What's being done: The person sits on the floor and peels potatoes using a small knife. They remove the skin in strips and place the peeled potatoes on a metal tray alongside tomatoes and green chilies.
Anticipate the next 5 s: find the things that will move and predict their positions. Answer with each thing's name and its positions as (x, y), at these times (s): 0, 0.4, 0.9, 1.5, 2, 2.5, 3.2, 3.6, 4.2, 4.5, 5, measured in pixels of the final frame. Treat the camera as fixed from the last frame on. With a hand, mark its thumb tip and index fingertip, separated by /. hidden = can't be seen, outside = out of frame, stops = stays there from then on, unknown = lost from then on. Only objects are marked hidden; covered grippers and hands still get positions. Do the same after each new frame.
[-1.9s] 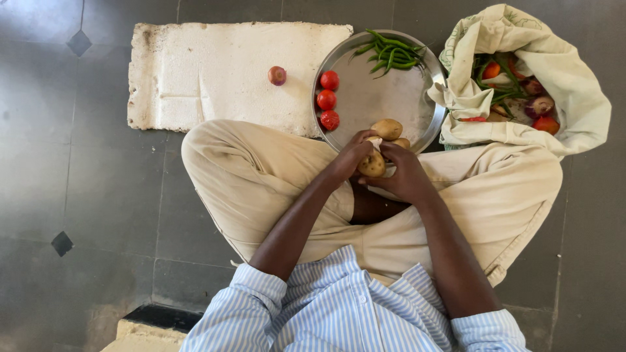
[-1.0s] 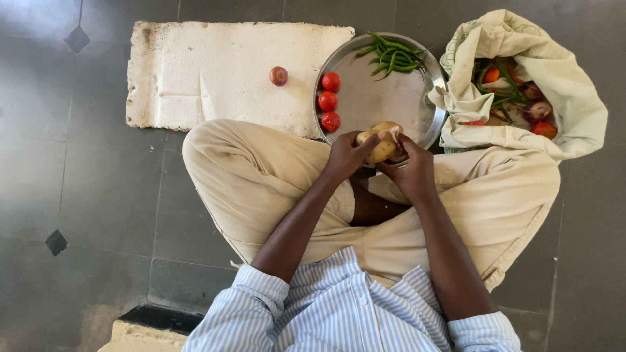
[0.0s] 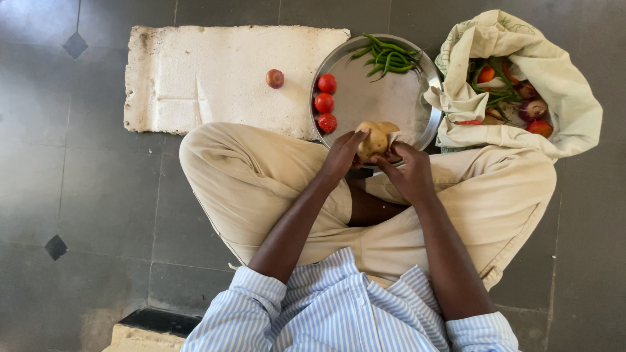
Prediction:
large brown potato: (372, 141) (371, 147) (375, 159) (377, 145) (372, 143) (374, 145) (379, 147) (372, 140) (384, 142) (378, 135) (376, 145)
small white cloth scrap: (393, 139) (384, 138) (382, 141) (397, 137) (398, 140) (393, 143) (389, 136) (377, 136) (406, 130) (410, 132) (393, 135)
left hand: (364, 129)/(371, 140) (382, 141)/(375, 160) (372, 147)/(378, 161) (363, 137)/(369, 155) (360, 131)/(369, 153) (362, 132)/(371, 144) (381, 140)/(377, 137) (375, 134)/(368, 133) (382, 144)/(378, 132) (380, 142)/(370, 122) (380, 148)/(371, 134)
right hand: (371, 161)/(382, 150) (365, 171)/(379, 143) (363, 178)/(377, 147) (370, 166)/(388, 150) (375, 162)/(390, 154) (375, 163)/(392, 141) (370, 164)/(390, 128) (374, 159)/(384, 126) (385, 149)/(387, 142) (386, 146)/(392, 147) (370, 165)/(386, 137)

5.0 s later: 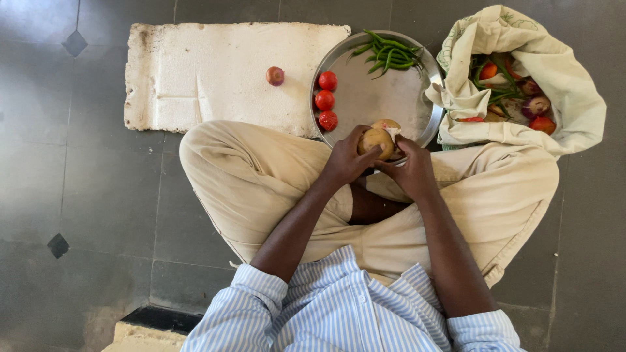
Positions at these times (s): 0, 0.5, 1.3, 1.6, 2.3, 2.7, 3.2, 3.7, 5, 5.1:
large brown potato: (377, 144) (380, 148) (374, 139) (380, 148) (373, 138) (380, 138) (375, 154) (378, 160) (372, 147) (373, 147)
small white cloth scrap: (394, 133) (398, 134) (397, 138) (404, 143) (397, 145) (401, 146) (380, 143) stops
left hand: (381, 147)/(372, 132) (382, 146)/(376, 138) (378, 145)/(367, 130) (383, 146)/(381, 134) (378, 144)/(366, 128) (381, 145)/(372, 125) (379, 142)/(378, 147) (378, 145)/(378, 164) (364, 133)/(377, 150) (364, 132)/(377, 150)
right hand: (371, 164)/(387, 135) (372, 165)/(384, 147) (374, 163)/(390, 157) (371, 168)/(381, 160) (376, 160)/(381, 159) (386, 153)/(383, 155) (365, 173)/(374, 131) (365, 175)/(372, 135) (375, 153)/(382, 125) (375, 153)/(383, 124)

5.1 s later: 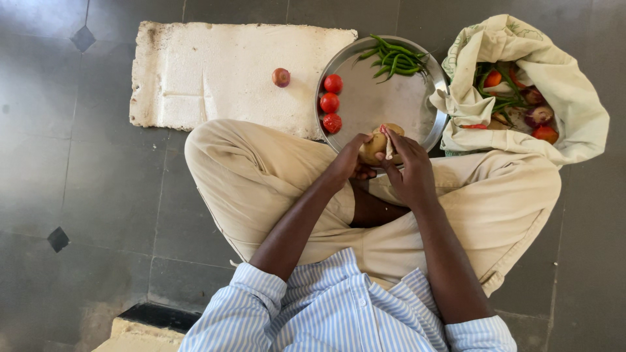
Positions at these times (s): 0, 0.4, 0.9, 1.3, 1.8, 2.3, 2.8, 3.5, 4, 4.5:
small white cloth scrap: (388, 146) (390, 143) (394, 151) (396, 152) (399, 154) (395, 156) (399, 155) (411, 155) (385, 159) (421, 155)
left hand: (367, 135)/(380, 154) (367, 138)/(378, 159) (369, 134)/(375, 146) (374, 137)/(383, 154) (371, 140)/(371, 146) (376, 138)/(382, 146) (371, 135)/(384, 154) (374, 136)/(382, 157) (376, 137)/(380, 156) (375, 124)/(373, 135)
right hand: (378, 155)/(387, 127) (376, 158)/(390, 124) (385, 156)/(391, 131) (382, 162)/(385, 134) (388, 153)/(388, 129) (375, 163)/(386, 133) (381, 152)/(388, 131) (394, 145)/(396, 134) (368, 176)/(381, 138) (406, 146)/(407, 141)

